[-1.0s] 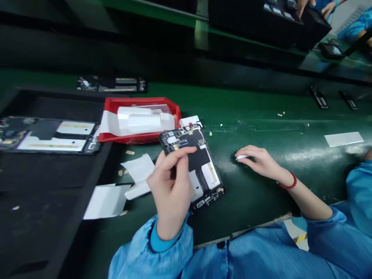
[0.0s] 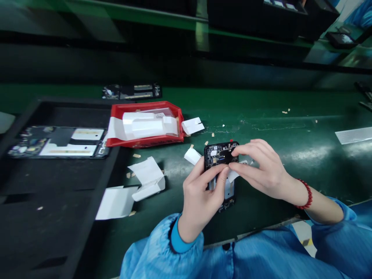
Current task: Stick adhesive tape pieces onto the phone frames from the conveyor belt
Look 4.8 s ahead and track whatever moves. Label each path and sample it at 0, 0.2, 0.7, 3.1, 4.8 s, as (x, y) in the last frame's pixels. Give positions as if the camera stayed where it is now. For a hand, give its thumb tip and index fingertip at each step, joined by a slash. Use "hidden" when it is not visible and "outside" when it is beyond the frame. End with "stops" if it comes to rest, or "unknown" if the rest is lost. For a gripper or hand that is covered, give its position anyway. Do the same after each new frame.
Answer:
black phone frame: (221, 175) (221, 177) (216, 181) hidden (182, 171)
left hand: (225, 167)/(230, 167) (225, 167)/(230, 165) (214, 164)/(224, 153) unknown
right hand: (238, 165)/(232, 169) (238, 169)/(230, 176) (230, 159)/(229, 165) (213, 181)/(221, 191) (201, 182)/(189, 194)

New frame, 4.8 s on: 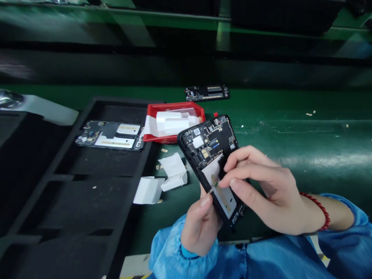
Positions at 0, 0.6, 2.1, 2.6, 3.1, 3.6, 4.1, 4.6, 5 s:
black phone frame: (214, 170) (220, 168) hidden hidden hidden (301, 97) stops
black phone frame: (208, 93) (208, 93) hidden hidden (212, 193) (173, 209) hidden hidden hidden
left hand: (201, 188)/(221, 160) (197, 164)/(207, 147) unknown
right hand: (232, 184)/(222, 194) (233, 171)/(221, 151) unknown

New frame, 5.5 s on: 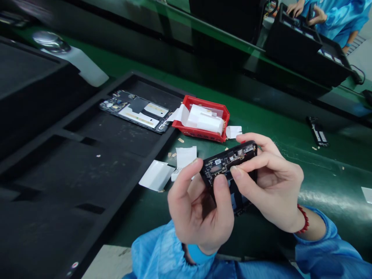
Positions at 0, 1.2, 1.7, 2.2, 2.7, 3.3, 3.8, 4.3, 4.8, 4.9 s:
black phone frame: (232, 178) (229, 177) (238, 173) (250, 179) (245, 175) (254, 180) (252, 180) (256, 185) (246, 186) (246, 185)
small white sheet of tape pieces: (265, 179) (265, 179) (265, 179) (273, 187) (275, 168) (265, 183) (262, 184) (266, 188) (261, 177) (269, 166)
left hand: (219, 172)/(200, 158) (219, 168)/(198, 155) (234, 159)/(231, 148) (254, 172)/(256, 167) (257, 172)/(252, 165) (260, 179)/(262, 180) (258, 178)/(261, 179) (261, 181)/(264, 181) (251, 173)/(254, 171) (247, 171)/(255, 164)
right hand: (229, 171)/(234, 181) (233, 168)/(238, 172) (278, 176)/(275, 163) (278, 184)/(272, 183) (277, 176)/(278, 173) (270, 181)/(270, 175) (271, 179)/(272, 182) (271, 181)/(272, 181) (278, 173)/(277, 178) (275, 166)/(273, 172)

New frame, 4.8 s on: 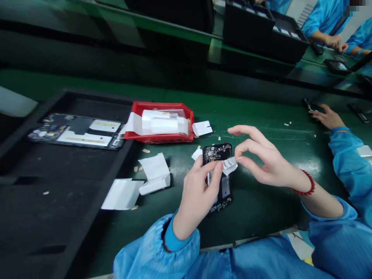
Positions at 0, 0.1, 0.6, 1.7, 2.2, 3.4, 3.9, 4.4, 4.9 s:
black phone frame: (218, 177) (218, 177) (224, 177) (228, 173) (226, 164) (228, 164) (217, 166) (202, 168) (195, 171)
small white sheet of tape pieces: (230, 165) (229, 153) (235, 174) stops
left hand: (219, 164)/(226, 161) (215, 163)/(224, 154) (212, 167)/(219, 146) (212, 171)/(230, 159) (211, 173)/(224, 147) (206, 170)/(212, 142) (194, 171)/(202, 145) (190, 179)/(201, 152) (179, 182)/(197, 153)
right hand: (237, 157)/(238, 162) (232, 151)/(232, 158) (218, 142)/(217, 140) (217, 154)/(221, 162) (211, 178)/(224, 186) (209, 179)/(217, 188) (210, 175)/(211, 176) (200, 181)/(198, 187) (206, 176)/(192, 181)

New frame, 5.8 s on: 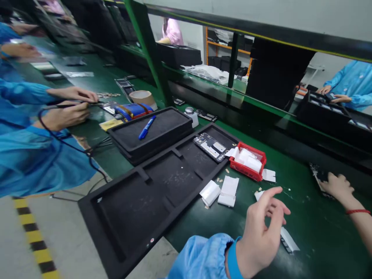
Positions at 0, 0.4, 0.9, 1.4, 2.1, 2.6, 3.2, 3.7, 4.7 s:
black phone frame: (321, 180) (347, 193) stops
black phone frame: (205, 115) (205, 115) (207, 116) (244, 125) (301, 211) (298, 216) (284, 215) (274, 215) (274, 204)
left hand: (279, 203)/(284, 192) (254, 207)/(266, 202) unknown
right hand: (314, 158)/(314, 156) (208, 146)/(212, 140) (211, 120)/(213, 117) (248, 147)/(251, 128) (293, 211)/(288, 209) (289, 205)/(286, 209) (264, 158)/(267, 163) (284, 168)/(283, 168) (272, 199)/(275, 206)

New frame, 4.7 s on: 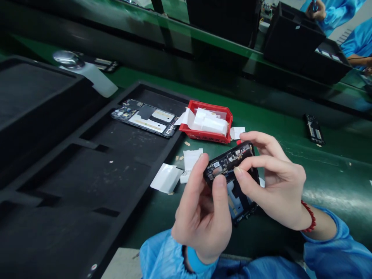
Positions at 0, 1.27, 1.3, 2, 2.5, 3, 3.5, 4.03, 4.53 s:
black phone frame: (234, 182) (230, 181) (230, 181) (223, 178) (241, 179) (244, 179) (248, 180) (249, 184) (250, 194)
small white sheet of tape pieces: (262, 183) (262, 183) (262, 183) (262, 183) (273, 174) (259, 171) (257, 180) (257, 179) hidden
left hand: (220, 173)/(203, 159) (223, 172)/(199, 155) (222, 172)/(199, 156) (217, 154)/(199, 132) (243, 169)/(248, 168) (259, 175)/(251, 160) (261, 177)/(258, 179) (260, 177)/(259, 181) (253, 175)/(250, 158)
right hand: (235, 170)/(238, 179) (231, 172)/(235, 170) (230, 172)/(234, 169) (265, 168)/(260, 159) (277, 172)/(274, 173) (267, 183)/(262, 179) (272, 176)/(266, 178) (274, 179)/(265, 183) (278, 191)/(281, 196)

